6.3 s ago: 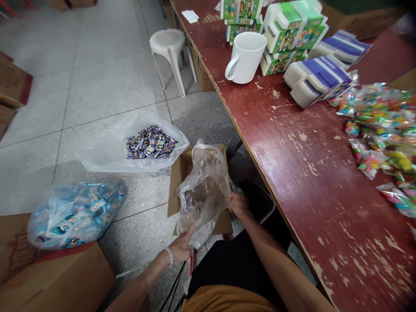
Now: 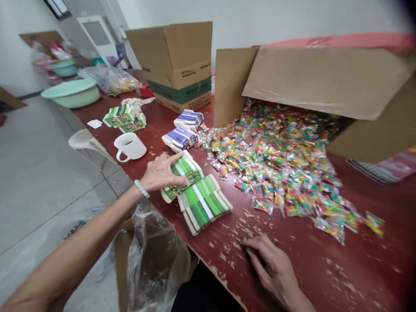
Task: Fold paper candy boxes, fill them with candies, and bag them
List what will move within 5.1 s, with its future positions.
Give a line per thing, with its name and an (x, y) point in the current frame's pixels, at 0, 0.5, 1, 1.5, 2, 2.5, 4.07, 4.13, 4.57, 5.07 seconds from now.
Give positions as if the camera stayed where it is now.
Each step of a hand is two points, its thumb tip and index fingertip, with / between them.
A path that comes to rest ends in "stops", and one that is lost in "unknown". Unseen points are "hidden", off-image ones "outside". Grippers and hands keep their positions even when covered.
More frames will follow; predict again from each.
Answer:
bundle of flat green candy boxes: (204, 204) (204, 204) (215, 205) (228, 218) (233, 225) (232, 227) hidden (243, 224) (250, 236) (254, 257)
bundle of flat green candy boxes: (182, 175) (178, 175) (173, 175) stops
right hand: (252, 249)/(244, 245) outside/(287, 303) outside outside outside (267, 274)/(254, 297) outside outside outside outside

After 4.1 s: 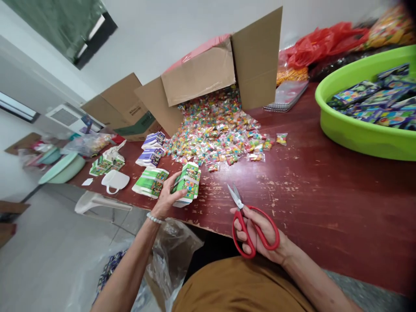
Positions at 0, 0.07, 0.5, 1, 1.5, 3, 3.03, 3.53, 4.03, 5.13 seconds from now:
bundle of flat green candy boxes: hidden (186, 183) (191, 186) (195, 194) (194, 194) (191, 190) stops
bundle of flat green candy boxes: (150, 182) (150, 182) (150, 182) (150, 182) (150, 182) (150, 182) (150, 182) (155, 190) stops
red-handled scissors: (248, 223) (248, 223) (243, 230) (218, 244) (203, 222) (163, 229) (161, 230) (163, 239) (155, 218) (156, 205)
right hand: (242, 207)/(233, 212) (242, 207)/(233, 212) (236, 214)/(230, 217) (210, 224)/(207, 233) (197, 201)/(199, 222) (155, 215)/(166, 225) (154, 217)/(165, 227) (159, 228)/(171, 242) (147, 208)/(152, 215) (151, 196)/(152, 207)

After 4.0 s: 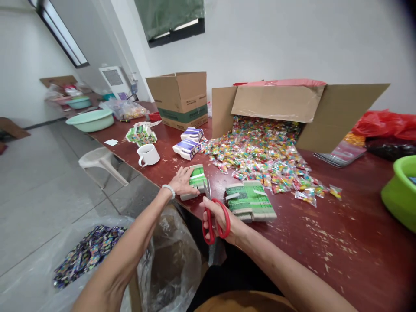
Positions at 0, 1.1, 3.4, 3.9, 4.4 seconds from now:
bundle of flat green candy boxes: (194, 181) (193, 180) hidden (199, 174) (199, 170)
red-handled scissors: (213, 212) (203, 198) outside outside outside
right hand: (203, 197)/(200, 206) (196, 186)/(193, 197) outside unknown

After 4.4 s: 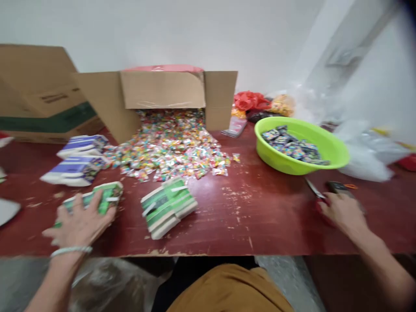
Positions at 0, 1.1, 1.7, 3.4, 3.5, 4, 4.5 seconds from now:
bundle of flat green candy boxes: (168, 207) (173, 206) (175, 204) (167, 221) (162, 226) (158, 222) (152, 216)
bundle of flat green candy boxes: (91, 205) (69, 217) stops
left hand: (108, 204)/(98, 190) (179, 216)/(164, 194) (171, 213)/(162, 194) (161, 219)/(158, 206) (158, 216)/(157, 204) (135, 219)/(144, 204) (178, 228)/(169, 211)
right hand: (318, 199)/(320, 199) (153, 185)/(161, 186) (167, 180)/(167, 187) (180, 201)/(176, 199) (179, 202)/(172, 201) (176, 197)/(169, 198) (189, 195)/(185, 193)

